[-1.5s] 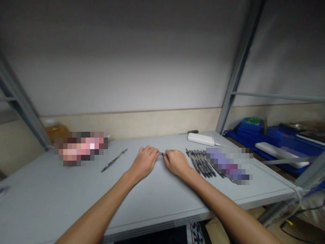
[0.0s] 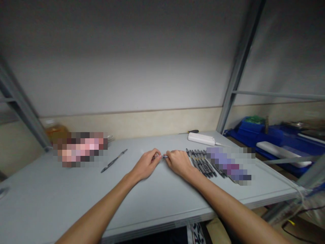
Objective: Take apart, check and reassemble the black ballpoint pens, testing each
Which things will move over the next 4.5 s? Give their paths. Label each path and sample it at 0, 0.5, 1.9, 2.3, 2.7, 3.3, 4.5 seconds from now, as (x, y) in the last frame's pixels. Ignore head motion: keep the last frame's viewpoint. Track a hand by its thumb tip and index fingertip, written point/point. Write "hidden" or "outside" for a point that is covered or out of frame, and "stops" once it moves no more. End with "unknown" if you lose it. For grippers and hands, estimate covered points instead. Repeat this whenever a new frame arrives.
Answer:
black ballpoint pen: (163, 157) (159, 152) (158, 147) (157, 144) (157, 146) (159, 149) (160, 150)
left hand: (161, 156)/(162, 158) (155, 150)/(154, 153) (145, 142)/(141, 154) (141, 140)/(138, 152) (143, 141)/(140, 153) (148, 143)/(144, 156) (152, 148)/(149, 149)
right hand: (167, 157)/(168, 157) (167, 154)/(165, 149) (173, 147)/(171, 145) (176, 145)/(174, 142) (175, 147)/(172, 144) (170, 150)/(168, 148) (172, 146)/(171, 157)

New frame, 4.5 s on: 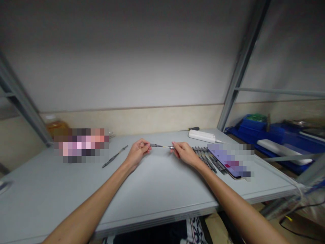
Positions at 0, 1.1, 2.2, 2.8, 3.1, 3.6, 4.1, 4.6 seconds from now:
black ballpoint pen: (160, 146) (161, 144) (164, 154) (169, 156) (168, 155) (166, 154) (166, 154) (172, 147)
left hand: (152, 144)/(149, 145) (153, 144)/(149, 146) (161, 153)/(160, 154) (164, 161)/(168, 163) (162, 160)/(167, 161) (163, 154)/(163, 156) (161, 154)/(163, 158) (162, 156)/(162, 155)
right hand: (172, 142)/(171, 153) (171, 144)/(171, 147) (169, 152)/(175, 155) (173, 157)/(175, 161) (172, 156)/(175, 162) (171, 152)/(176, 157) (171, 153)/(176, 159) (177, 136)/(176, 137)

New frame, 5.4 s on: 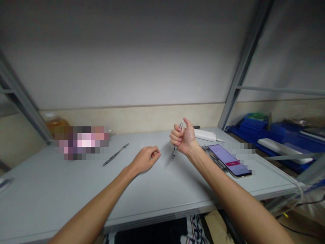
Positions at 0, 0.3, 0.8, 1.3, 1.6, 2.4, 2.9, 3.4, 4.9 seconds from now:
black ballpoint pen: (177, 142) (178, 140) (179, 143) (175, 146) (177, 144) (190, 154) (191, 155) (190, 155) (193, 160)
left hand: (160, 154)/(160, 156) (159, 154)/(158, 157) (154, 151)/(154, 155) stops
right hand: (181, 120)/(183, 131) (182, 118)/(184, 130) (182, 122)/(185, 131) (172, 133)/(169, 132) (174, 140)/(173, 142) (186, 146)/(185, 145) (187, 147)/(184, 143) (183, 147)/(182, 146) (187, 145)/(185, 146)

